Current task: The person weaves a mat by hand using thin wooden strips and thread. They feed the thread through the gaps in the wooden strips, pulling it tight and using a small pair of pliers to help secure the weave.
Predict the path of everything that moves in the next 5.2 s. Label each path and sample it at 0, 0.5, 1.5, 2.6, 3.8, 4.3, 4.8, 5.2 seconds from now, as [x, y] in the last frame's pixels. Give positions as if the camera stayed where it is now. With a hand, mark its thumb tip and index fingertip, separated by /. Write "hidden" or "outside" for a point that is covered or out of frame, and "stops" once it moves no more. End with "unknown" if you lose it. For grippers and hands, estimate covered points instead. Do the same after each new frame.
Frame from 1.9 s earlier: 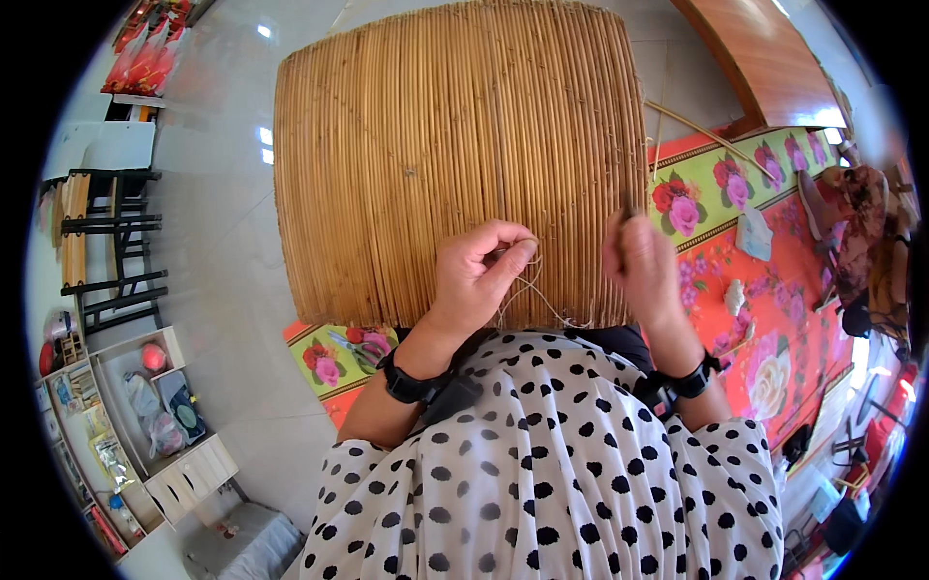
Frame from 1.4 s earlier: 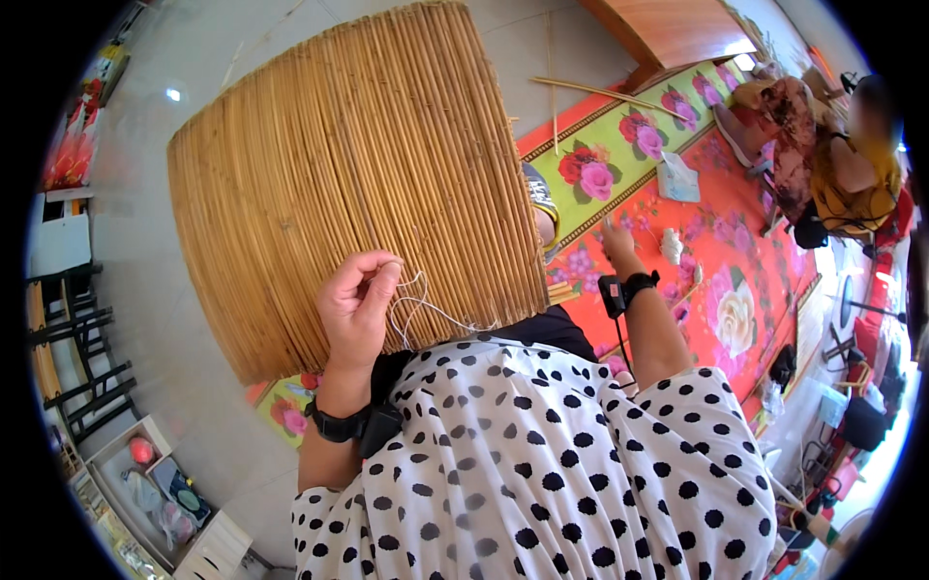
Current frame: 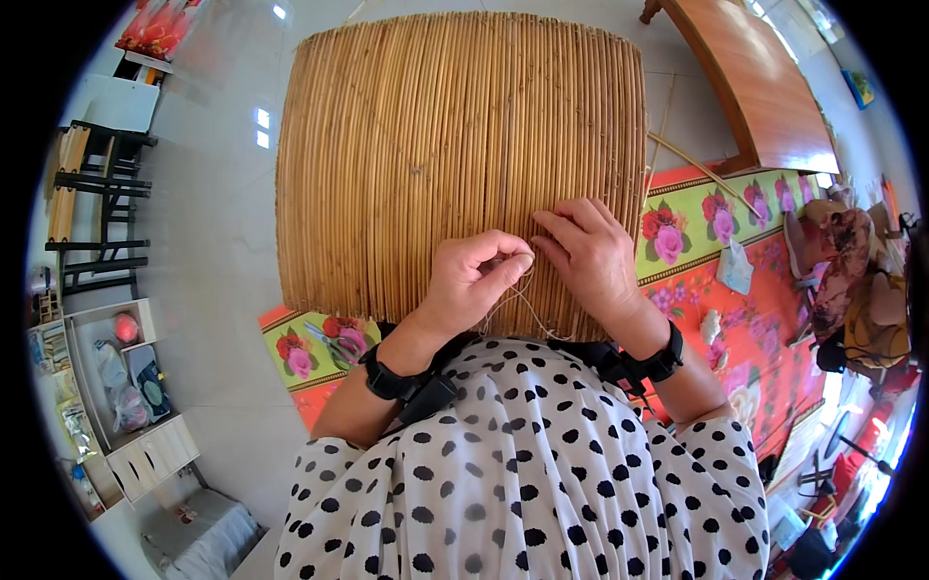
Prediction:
woven wooden strip mat: [459, 167] [459, 167] [459, 167] [459, 171] [351, 32] [360, 154] [375, 148] [358, 115]
white thread: [520, 296] [507, 288] [519, 298] [456, 327] [352, 254] [328, 259] [336, 251] [338, 247]
left hand: [521, 261]/[523, 257] [491, 253]/[492, 249] [525, 268]/[527, 264] [374, 288]/[375, 274] [357, 330]/[359, 320] [330, 325]/[334, 316] [338, 318]/[339, 309] [337, 318]/[339, 310]
right hand: [545, 242]/[545, 219] [526, 243]/[535, 235] [553, 202]/[549, 177] [623, 210]/[626, 193] [384, 46]/[381, 14] [347, 155]/[325, 149] [367, 139]/[347, 136] [361, 104]/[346, 96]

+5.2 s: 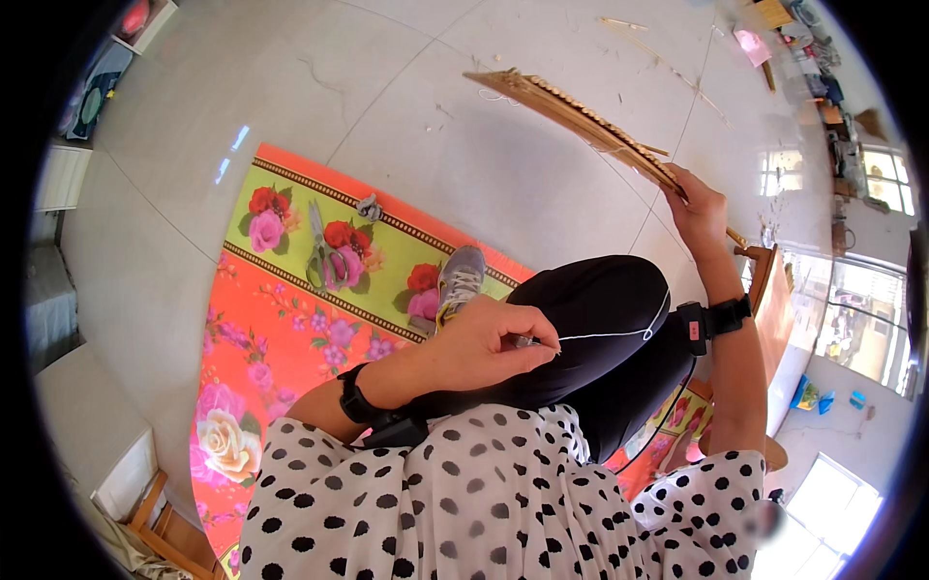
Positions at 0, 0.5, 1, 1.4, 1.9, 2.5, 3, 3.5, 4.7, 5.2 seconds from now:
woven wooden strip mat: [588, 128] [605, 148] [622, 163] [655, 149] [667, 129] [790, 174] [853, 227] [852, 258] [726, 136] [612, 92]
white thread: [642, 333] [628, 325] [647, 318] [650, 299] [659, 218] [552, 275] [664, 300] [658, 298] hidden hidden
left hand: [546, 357]/[550, 350] [485, 215]/[513, 236] [534, 207]/[543, 219] [565, 235]/[569, 234] [557, 221]/[578, 231] [563, 352]/[583, 332] [716, 275]/[732, 254] [673, 251]/[677, 231] [772, 285]/[772, 218] [693, 236]/[709, 182]
right hand: [665, 184]/[668, 166] [726, 240]/[722, 226] [724, 254]/[716, 240] [745, 266]/[742, 248] [767, 250]/[771, 235] [795, 312]/[808, 305] [801, 374]/[820, 368] [814, 393]/[830, 382] [683, 289]/[666, 264] [534, 229]/[489, 206]

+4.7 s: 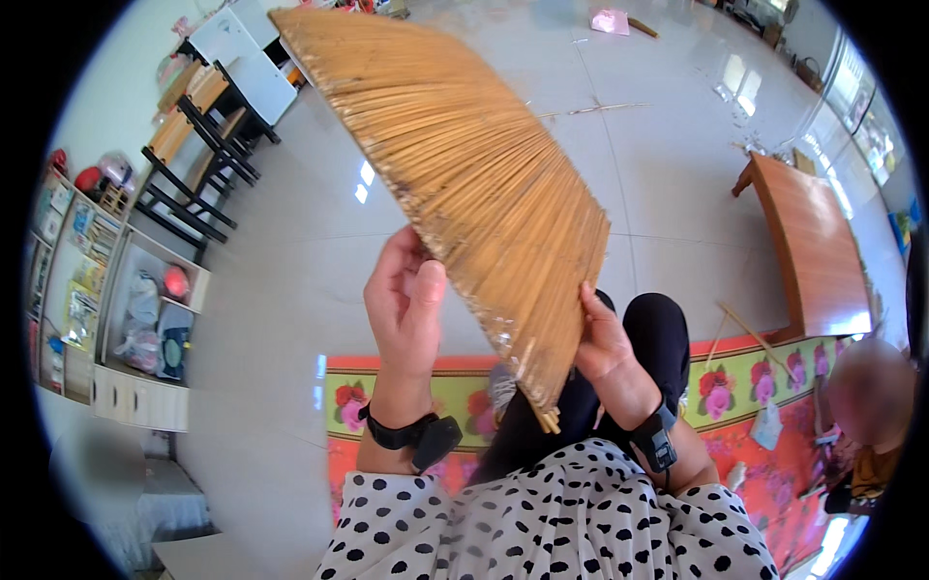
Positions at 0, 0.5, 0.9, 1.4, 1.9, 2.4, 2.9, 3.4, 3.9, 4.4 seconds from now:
woven wooden strip mat: [464, 188] [428, 222] [408, 198] [396, 206] [435, 211] [649, 178] [670, 181] [675, 173] [685, 175] [686, 177]
left hand: [434, 262]/[430, 230] [444, 270]/[428, 241] [415, 301]/[400, 268] [401, 299]/[388, 275] [342, 271]/[353, 251] [468, 252]/[466, 249] [501, 236]/[500, 236] [502, 236]/[504, 235] [501, 282]/[504, 278] [492, 270]/[489, 270]
right hand: [586, 282]/[561, 277] [462, 323]/[432, 327] [457, 321]/[427, 322] [442, 322]/[417, 327] [534, 252]/[512, 249] [715, 232]/[707, 227] [742, 248]/[729, 245] [744, 249]/[732, 247] [754, 253]/[741, 249] [755, 259]/[742, 254]

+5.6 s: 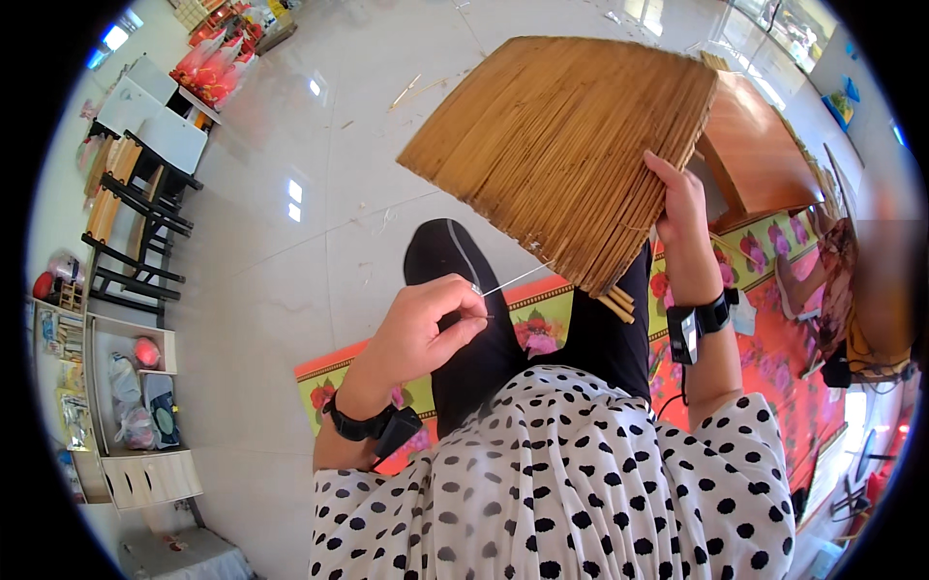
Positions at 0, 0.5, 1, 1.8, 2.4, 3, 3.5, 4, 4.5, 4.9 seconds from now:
woven wooden strip mat: [569, 152] [570, 195] [532, 204] [512, 200] stops
white thread: [501, 286] [464, 304] [462, 287] [509, 288] [513, 320] [525, 314] [513, 305] [471, 307] [483, 303] [443, 283]
thin metal needle: [485, 316] [447, 322] [423, 294] [485, 301] [530, 306] [528, 321] [522, 296] [534, 324] [529, 336] [559, 340]
left hand: [479, 323]/[474, 317] [444, 327]/[440, 323] [419, 300]/[414, 295] [505, 324]/[501, 314] [493, 317]/[491, 311] [513, 320]/[509, 311] [504, 295]/[500, 302] [450, 330]/[447, 312] [454, 288]/[455, 278] [359, 232]/[357, 227]
right hand: [650, 154]/[640, 151] [588, 157]/[604, 169] [527, 161]/[544, 176] [551, 312]/[538, 296] [555, 317]/[552, 311] [532, 327]/[522, 336] [535, 299]/[525, 291] [544, 312]/[545, 311] [540, 329]/[538, 325] [567, 330]/[569, 328]

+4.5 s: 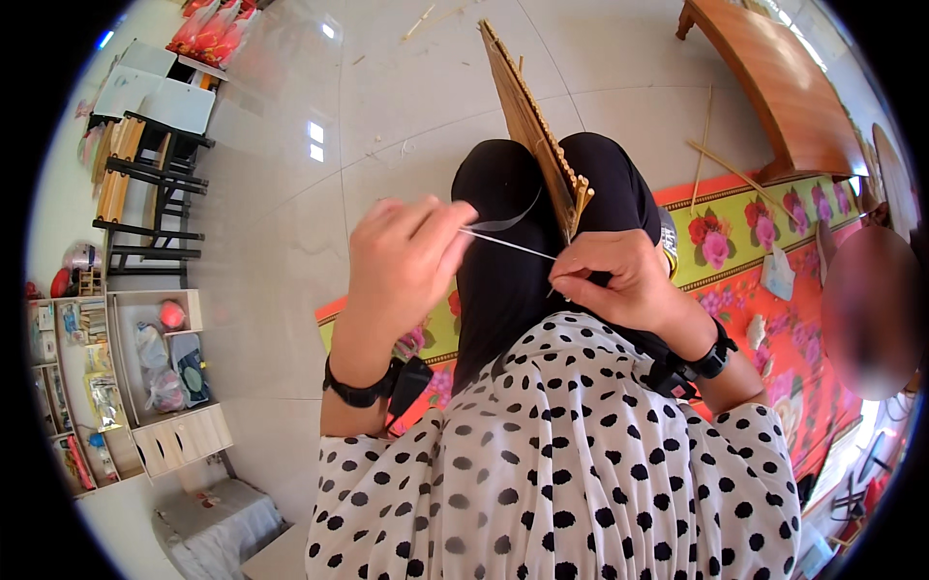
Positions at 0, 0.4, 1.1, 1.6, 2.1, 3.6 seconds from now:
white thread: [505, 242] [458, 221] [458, 323] [450, 237] [479, 229] [562, 222]
thin metal needle: [552, 291] [587, 297] [651, 328] [674, 219] [679, 225] hidden
left hand: [461, 232]/[462, 222] [346, 173]/[343, 168] [196, 369]/[222, 369] [243, 276]/[259, 254] [295, 243]/[282, 179] [555, 233]/[554, 191]
right hand: [564, 283]/[563, 278] [597, 286]/[599, 284] [664, 315]/[660, 310] [676, 233]/[679, 248] [697, 221]/[698, 238] [574, 211]/[571, 209]

